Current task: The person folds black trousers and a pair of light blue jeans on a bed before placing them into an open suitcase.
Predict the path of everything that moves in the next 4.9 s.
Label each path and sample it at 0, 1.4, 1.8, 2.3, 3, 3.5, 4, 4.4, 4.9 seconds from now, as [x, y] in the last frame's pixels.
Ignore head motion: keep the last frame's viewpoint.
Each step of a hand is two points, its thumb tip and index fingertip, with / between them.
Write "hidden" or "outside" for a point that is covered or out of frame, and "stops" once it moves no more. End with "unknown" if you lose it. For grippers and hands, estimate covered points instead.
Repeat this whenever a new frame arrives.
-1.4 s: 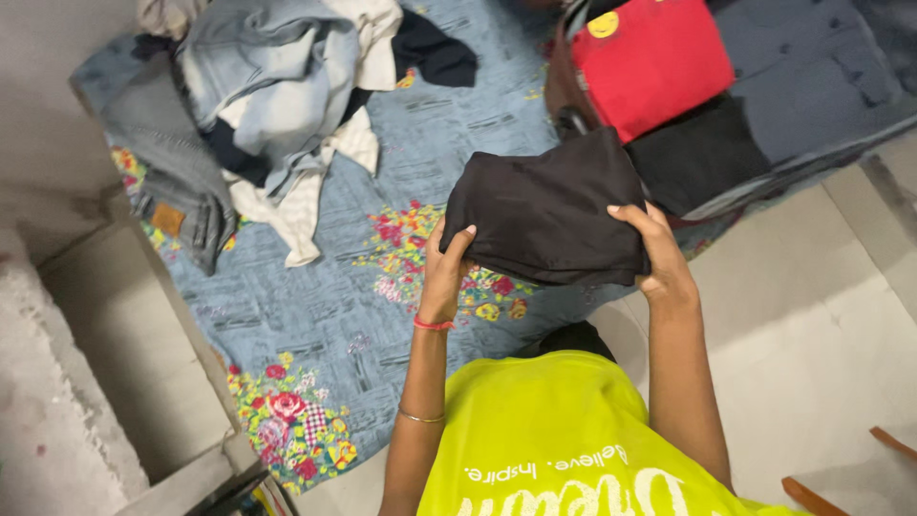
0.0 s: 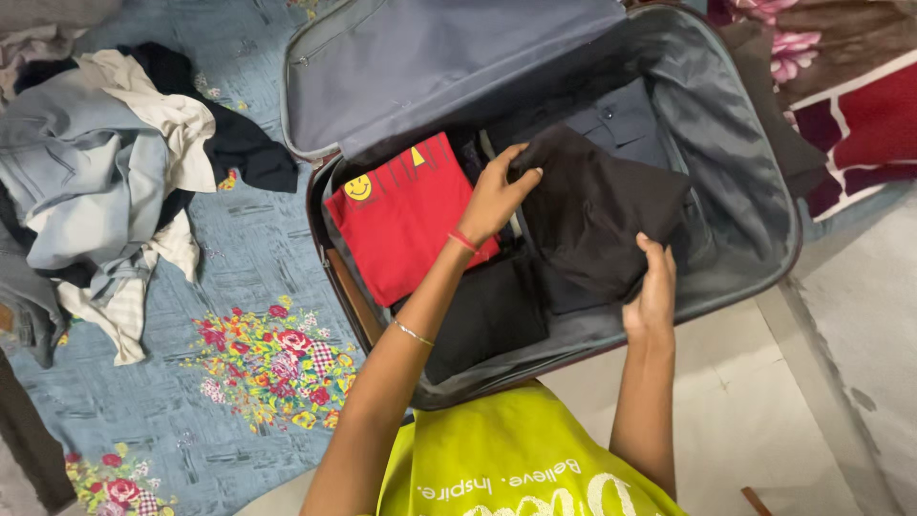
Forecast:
folded black trousers: [602, 211] [554, 158] [575, 157] stops
light blue jeans: [83, 165] [83, 165] [83, 165] [83, 165] [83, 165] [83, 165] [83, 165] [92, 202] [31, 298]
left hand: [539, 172]/[538, 147] [550, 249]/[541, 197] [528, 263]/[510, 218] [433, 336]/[406, 293] [267, 416]/[237, 389] [196, 399]/[168, 379] [184, 364]/[170, 349] [198, 361]/[194, 346] [161, 382]/[161, 373]
right hand: [642, 239]/[641, 216] [560, 147]/[576, 109] [526, 228]/[536, 196] [429, 325]/[422, 289] [252, 417]/[235, 393] [219, 369]/[216, 359] [200, 248]/[210, 247] [191, 239]/[195, 242] [198, 353]/[199, 347]

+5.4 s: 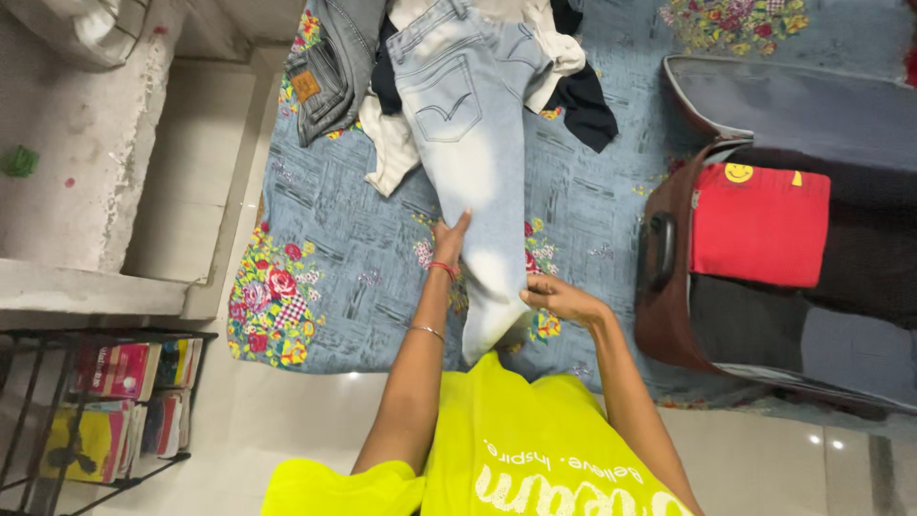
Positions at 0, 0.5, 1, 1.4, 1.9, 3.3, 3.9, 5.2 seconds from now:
light blue jeans: [470, 151] [505, 174] [522, 218] [526, 203] [471, 162] [451, 234] [538, 171] [519, 236]
left hand: [470, 209]/[461, 204] [549, 298]/[547, 289] [553, 360]/[554, 361] [488, 315]/[486, 301] [373, 200]/[367, 184] [357, 256]/[360, 254] [321, 220]/[317, 212] [364, 236]/[374, 231]
right hand: [521, 296]/[511, 300] [530, 265]/[570, 226] [539, 322]/[540, 296] [552, 238]/[551, 233] [522, 192]/[520, 186] [500, 219]/[499, 225] [635, 213]/[628, 185] [376, 274]/[379, 247]

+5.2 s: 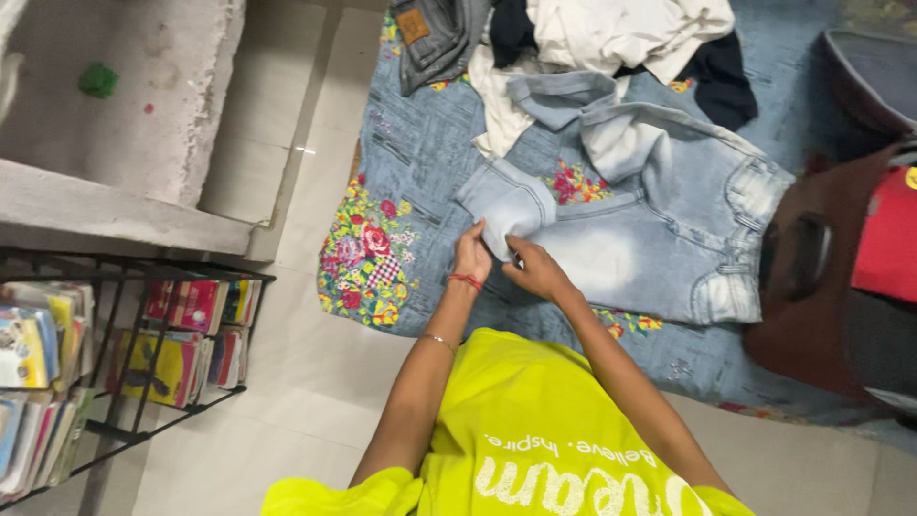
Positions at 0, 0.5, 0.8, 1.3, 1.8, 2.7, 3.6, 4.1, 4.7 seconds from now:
light blue jeans: [645, 229] [630, 227] [634, 235] [630, 232] [618, 228] [618, 228] [627, 218] [619, 244] [615, 240]
left hand: [482, 218]/[490, 212] [400, 239]/[375, 222] [384, 261]/[380, 254] [392, 252]/[387, 252] [498, 261]/[458, 252] [561, 241]/[560, 181] [562, 163]/[554, 159] [549, 228]/[547, 233] [548, 230]/[544, 234]
right hand: [507, 267]/[509, 237] [527, 281]/[533, 264] [546, 292]/[556, 278] [577, 288]/[584, 277] [602, 289]/[626, 263] [602, 264]/[644, 215] [611, 237]/[643, 210] [604, 178]/[606, 178] [601, 191]/[608, 190]

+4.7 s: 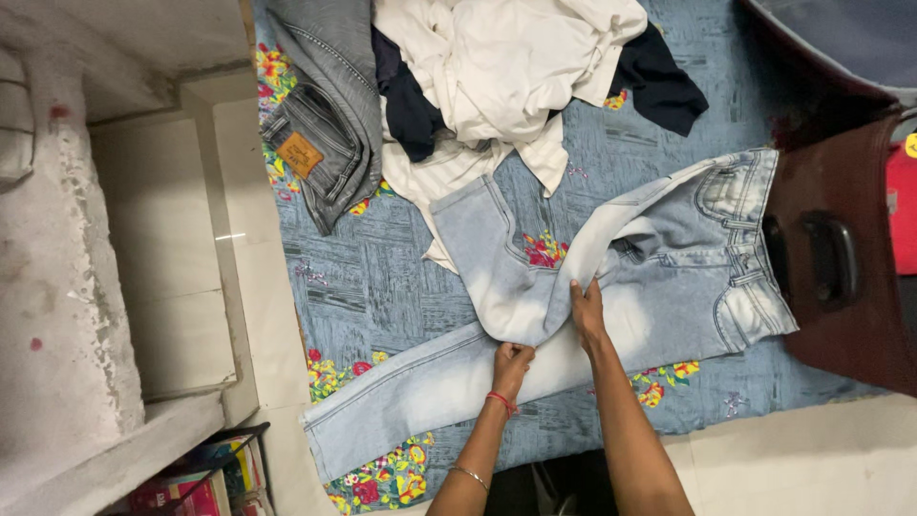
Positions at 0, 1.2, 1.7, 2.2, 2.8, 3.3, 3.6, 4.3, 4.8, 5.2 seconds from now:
light blue jeans: [595, 287] [584, 288] [585, 281] [585, 264] [565, 269] [562, 289] [563, 283] [558, 301] [565, 350] [556, 348]
left hand: [533, 347]/[530, 349] [508, 325]/[519, 326] [507, 327]/[514, 326] [501, 323]/[508, 319] [495, 348]/[495, 329] [492, 370]/[496, 354] [497, 364]/[500, 353] [500, 364]/[501, 355] [451, 427]/[434, 410] [455, 426]/[442, 414]
right hand: [573, 283]/[578, 271] [567, 282]/[578, 262] [566, 283]/[569, 267] [574, 286]/[565, 268] [565, 297]/[559, 276] [605, 300]/[594, 294] [679, 216]/[689, 204] [685, 232]/[698, 226] [697, 363]/[708, 360] [708, 372]/[714, 360]

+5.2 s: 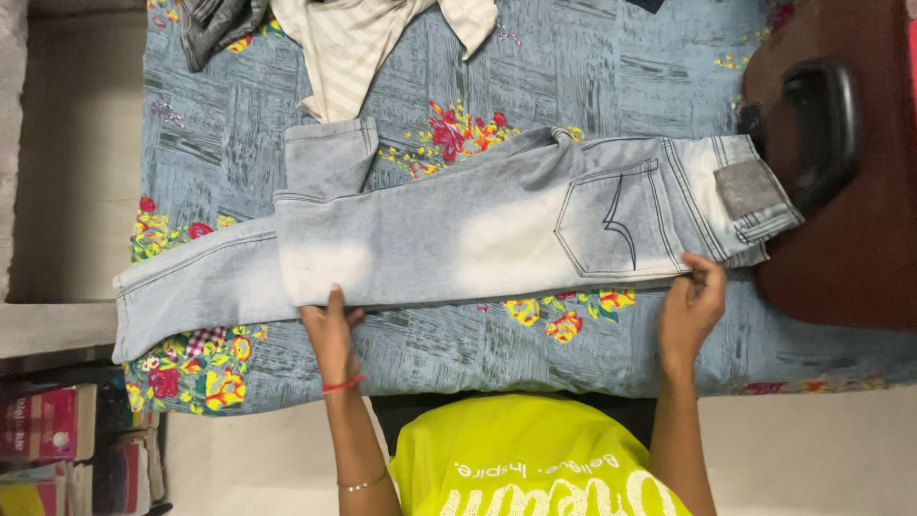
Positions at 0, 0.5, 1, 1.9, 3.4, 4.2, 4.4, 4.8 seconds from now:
light blue jeans: [487, 229] [486, 231] [446, 159] [454, 182] [453, 175] [444, 185] stops
left hand: [336, 284]/[330, 277] [365, 280]/[354, 288] [110, 192]/[124, 151] [455, 171]/[427, 136] [441, 93]/[438, 101] [520, 125]/[516, 87] [530, 141]/[518, 100] [530, 184]/[516, 141]
right hand: [682, 277]/[690, 258] [729, 235]/[727, 237] [759, 135]/[734, 97] [600, 144]/[625, 104] [504, 83]/[517, 84] [513, 125]/[522, 86] [548, 141]/[565, 99] [597, 174]/[611, 141]

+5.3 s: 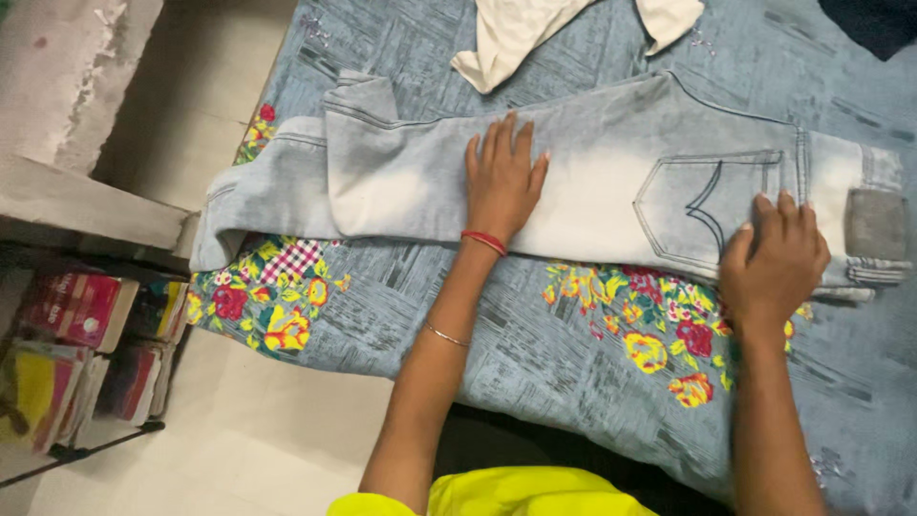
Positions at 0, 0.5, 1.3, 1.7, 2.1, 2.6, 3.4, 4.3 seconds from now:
light blue jeans: [573, 175] [573, 175] [564, 173] [571, 169] [572, 168] [561, 160] [561, 164] [674, 175]
left hand: [545, 162]/[526, 128] [444, 111]/[426, 94] [361, 128]/[317, 141] [450, 116]/[427, 116] [442, 125]/[404, 131] [270, 137]/[255, 140] [249, 156]/[223, 165] [585, 225]/[579, 160]
right hand: [748, 234]/[760, 210] [497, 243]/[536, 188] [502, 237]/[534, 184] [503, 239]/[535, 183] [502, 240]/[533, 185] [503, 235]/[534, 183] [500, 236]/[532, 184] [650, 218]/[705, 207]

